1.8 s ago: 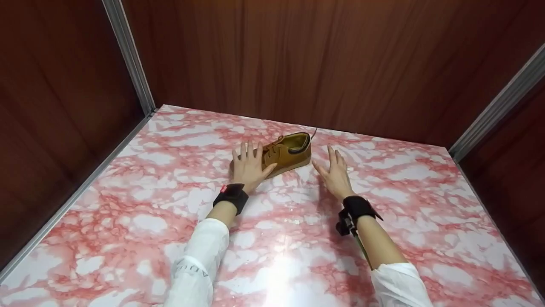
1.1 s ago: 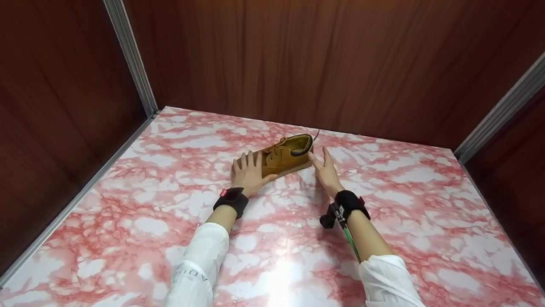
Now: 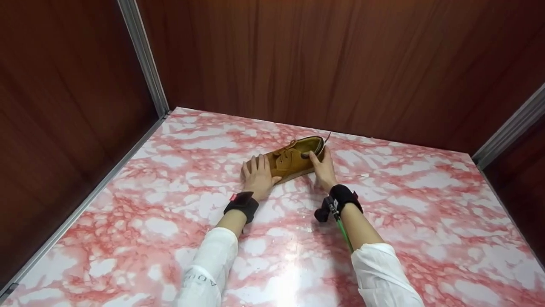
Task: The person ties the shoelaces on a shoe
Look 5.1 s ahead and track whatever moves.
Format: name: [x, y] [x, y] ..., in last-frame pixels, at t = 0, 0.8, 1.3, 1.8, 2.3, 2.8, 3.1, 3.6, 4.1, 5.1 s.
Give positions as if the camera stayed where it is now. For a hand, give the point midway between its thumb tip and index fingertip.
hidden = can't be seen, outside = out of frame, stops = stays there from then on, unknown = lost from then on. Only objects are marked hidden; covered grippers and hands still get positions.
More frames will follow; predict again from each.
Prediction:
tan leather shoe: [287, 161] [288, 163] [289, 167] [293, 172] [293, 173] [291, 173] [292, 174] [294, 179] [295, 183] [302, 189]
right hand: [323, 146] [326, 149] [328, 153] [333, 162] [336, 151] [334, 151] [336, 151] [339, 157] [343, 161] [346, 173]

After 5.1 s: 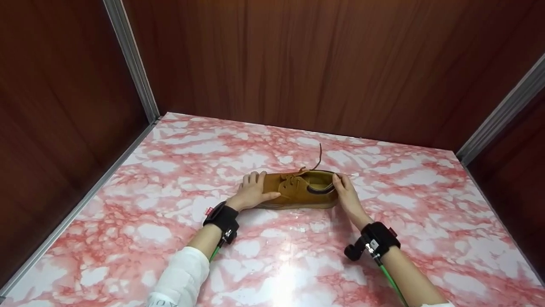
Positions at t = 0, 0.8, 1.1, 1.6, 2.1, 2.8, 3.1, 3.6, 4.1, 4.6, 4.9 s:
tan leather shoe: [294, 189] [299, 198] [301, 201] [306, 205] [307, 207] [307, 205] [308, 206] [310, 205] [313, 208] stops
right hand: [337, 172] [344, 183] [346, 188] [349, 199] [354, 193] [331, 186] [331, 187] [334, 191] [335, 197] [338, 192] [333, 186]

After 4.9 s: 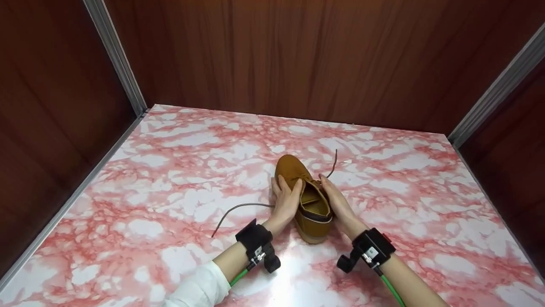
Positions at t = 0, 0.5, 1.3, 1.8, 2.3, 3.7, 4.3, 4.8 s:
tan leather shoe: [305, 198] [304, 198] [309, 200] [310, 204] [311, 208] stops
left hand: [293, 174] [297, 174] [307, 174] unknown
right hand: [325, 174] [321, 176] [330, 183] [330, 186] [331, 191] [337, 200] [332, 195] [333, 200]

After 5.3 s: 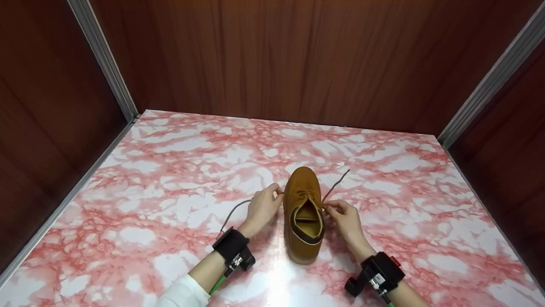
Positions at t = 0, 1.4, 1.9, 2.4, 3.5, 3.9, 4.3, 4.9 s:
brown shoelace: [304, 195] [305, 194] [303, 194] [305, 192] [308, 172] [306, 171] stops
left hand: [286, 192] [293, 172] [291, 168] [296, 165] [314, 171] stops
right hand: [330, 203] [346, 171] [340, 160] [339, 152] [315, 141] [304, 144] [292, 147] [319, 155]

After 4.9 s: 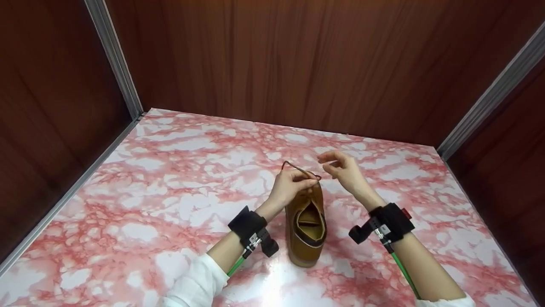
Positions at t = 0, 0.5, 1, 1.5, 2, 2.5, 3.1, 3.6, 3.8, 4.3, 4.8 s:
right hand: [324, 159] [317, 174] [314, 176] [319, 170] [326, 159] [341, 155] [355, 160] [352, 164] [349, 166] [340, 174] [334, 178]

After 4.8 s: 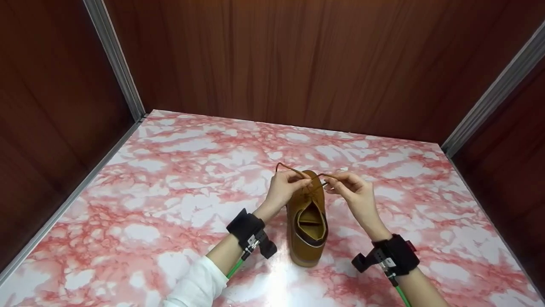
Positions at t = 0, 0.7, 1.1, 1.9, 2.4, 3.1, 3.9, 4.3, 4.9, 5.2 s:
brown shoelace: [313, 180] [312, 183] [311, 184] [312, 183] [311, 185] [312, 188] stops
right hand: [335, 177] [323, 188] [318, 193] [329, 186] [321, 184] [312, 194] [316, 192] [332, 179] [343, 187] [351, 186]

